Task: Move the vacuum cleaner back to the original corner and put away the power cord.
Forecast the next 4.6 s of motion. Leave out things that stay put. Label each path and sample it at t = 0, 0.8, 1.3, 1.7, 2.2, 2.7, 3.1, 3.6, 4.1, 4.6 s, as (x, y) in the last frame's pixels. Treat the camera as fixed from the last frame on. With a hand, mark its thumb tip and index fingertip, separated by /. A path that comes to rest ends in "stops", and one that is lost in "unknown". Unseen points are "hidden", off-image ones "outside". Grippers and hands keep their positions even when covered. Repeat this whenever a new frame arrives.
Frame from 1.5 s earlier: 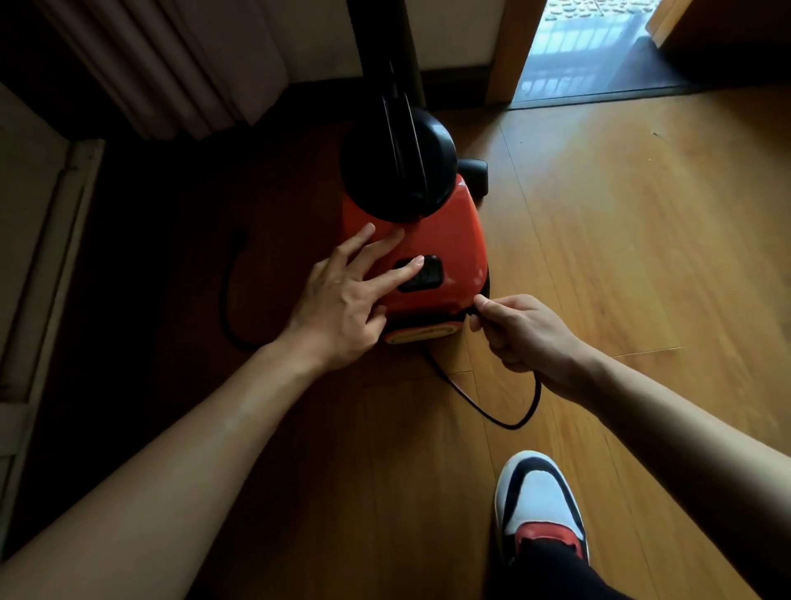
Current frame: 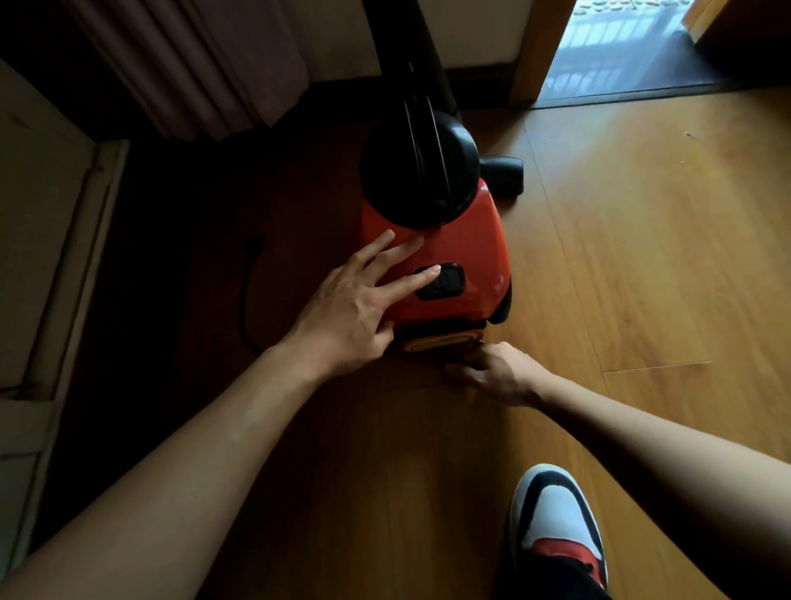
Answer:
black power cord: (245, 334) (565, 332) (541, 343) (547, 360) (545, 400) (508, 368) (513, 377) (397, 418) (375, 400) (430, 419)
left hand: (391, 325)/(436, 261) (399, 324)/(432, 262) (398, 323)/(433, 261) (400, 322)/(433, 262) (399, 321)/(432, 262) (412, 331)/(434, 263) (409, 329)/(434, 262) (413, 303)/(438, 262) (409, 310)/(434, 261) (405, 312)/(433, 262)
right hand: (448, 365)/(448, 354) (487, 363)/(507, 391) (519, 372)/(570, 393) (557, 371)/(573, 400) (490, 350)/(472, 352) (505, 330)/(502, 346) (513, 303)/(512, 325) (430, 320)/(414, 336) (381, 343)/(367, 378) (422, 355)/(425, 365)

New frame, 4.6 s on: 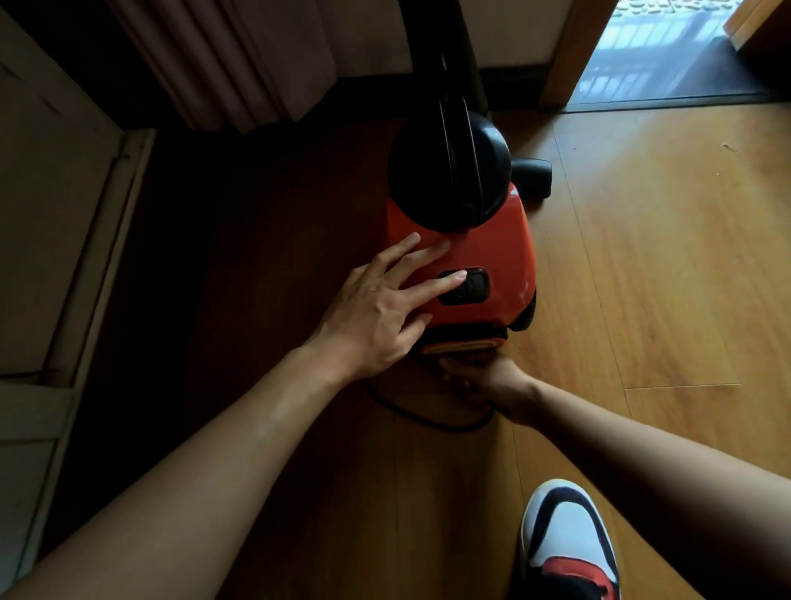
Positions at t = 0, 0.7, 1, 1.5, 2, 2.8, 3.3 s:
black power cord: (445, 427) (628, 430) (444, 336) (464, 330) (490, 449) (509, 339) (489, 386)
left hand: (428, 318)/(460, 268) (432, 319)/(460, 267) (430, 309)/(464, 267) (434, 326)/(457, 264) (426, 350)/(454, 265) (426, 347)/(454, 264) (449, 324)/(457, 263)
right hand: (441, 361)/(443, 371) (550, 291)/(535, 313) (470, 317)/(448, 348) (404, 351)/(389, 362) (433, 360)/(437, 380) (517, 349)/(517, 339) (531, 357)/(533, 357)

